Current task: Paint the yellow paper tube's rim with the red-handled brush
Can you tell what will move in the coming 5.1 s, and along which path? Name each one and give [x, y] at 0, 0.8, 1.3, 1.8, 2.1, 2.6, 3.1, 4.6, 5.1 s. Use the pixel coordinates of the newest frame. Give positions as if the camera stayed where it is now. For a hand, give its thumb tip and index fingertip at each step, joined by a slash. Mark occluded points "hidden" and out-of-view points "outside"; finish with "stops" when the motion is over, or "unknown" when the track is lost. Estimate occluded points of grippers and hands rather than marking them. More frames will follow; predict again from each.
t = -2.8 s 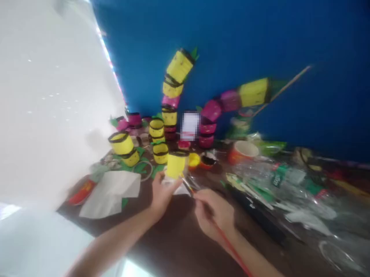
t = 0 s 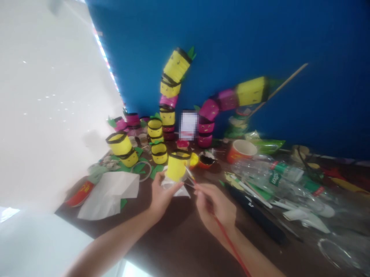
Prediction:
red-handled paintbrush: [219, 222] [222, 221] [224, 223] [218, 222] [216, 222] [217, 222] [219, 220] [224, 219] [239, 186]
left hand: [180, 182]/[170, 175] [181, 182]/[172, 176] [179, 181]/[171, 176] [178, 178]/[171, 175] [178, 180]/[171, 175] [178, 180]/[172, 175] [180, 181]/[173, 176] [177, 178]/[171, 174] [176, 176]/[169, 173]
right hand: [202, 192]/[195, 188] [205, 190]/[199, 186] [206, 193]/[199, 191] [202, 193]/[199, 187] [199, 193]/[193, 187] [200, 193]/[193, 187] [202, 191]/[197, 186] [207, 191]/[202, 186] [204, 167]/[203, 163]

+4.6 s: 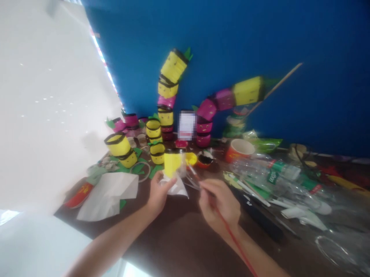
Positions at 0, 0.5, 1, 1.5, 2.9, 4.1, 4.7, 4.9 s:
red-handled paintbrush: [221, 218] [236, 185] [219, 155] [242, 180] [225, 212] [226, 213] stops
right hand: [205, 190]/[200, 186] [203, 167]/[201, 163] [200, 159]/[195, 161] [210, 161]/[205, 159] [203, 184]/[198, 179] [204, 185]/[199, 180] stops

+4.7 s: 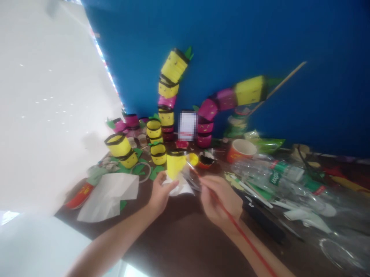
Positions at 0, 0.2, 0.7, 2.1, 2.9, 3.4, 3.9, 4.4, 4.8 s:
right hand: [205, 187]/[200, 182] [206, 189]/[199, 185] [206, 191]/[199, 188] [205, 188]/[200, 184] [210, 189]/[204, 185] [207, 186]/[201, 182] [207, 188]/[202, 184] [206, 190]/[198, 187] [211, 185]/[206, 172]

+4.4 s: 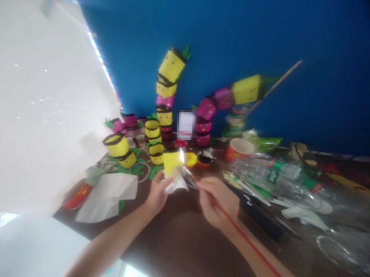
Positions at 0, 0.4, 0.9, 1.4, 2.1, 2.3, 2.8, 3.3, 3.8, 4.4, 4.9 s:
red-handled paintbrush: [230, 220] [230, 215] [221, 219] [226, 222] [228, 222] [228, 218] [230, 218] [228, 218] [233, 217] [231, 217] [233, 221]
right hand: [203, 189]/[196, 187] [209, 184]/[204, 171] [199, 186]/[193, 182] [201, 190]/[193, 187] [203, 189]/[195, 187] [205, 187]/[197, 182] [208, 187]/[200, 181] [205, 185]/[198, 179] [209, 185]/[203, 177] [206, 184]/[199, 177] [206, 186]/[198, 183]

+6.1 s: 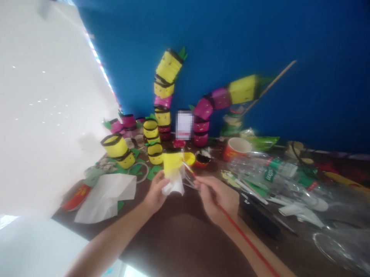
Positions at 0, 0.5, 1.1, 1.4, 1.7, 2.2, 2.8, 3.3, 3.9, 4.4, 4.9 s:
red-handled paintbrush: [230, 218] [228, 215] [233, 220] [232, 220] [226, 221] [222, 217] [222, 217] [227, 221] [223, 221] [229, 223] [227, 222]
right hand: [204, 185]/[196, 180] [205, 184]/[197, 178] [207, 187]/[199, 183] [207, 189]/[198, 185] [205, 188]/[196, 185] [202, 188]/[193, 184] [204, 189]/[196, 183] [203, 190]/[194, 186] [200, 190]/[192, 189] [202, 191]/[195, 192] [203, 192]/[195, 190]

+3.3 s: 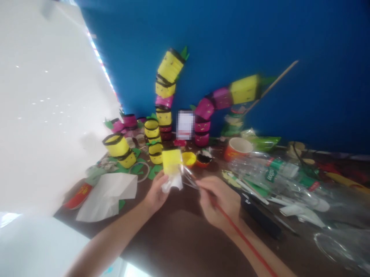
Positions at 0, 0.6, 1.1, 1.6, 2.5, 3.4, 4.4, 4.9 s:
red-handled paintbrush: [228, 220] [225, 220] [230, 222] [228, 221] [220, 217] [221, 218] [223, 223] [226, 220]

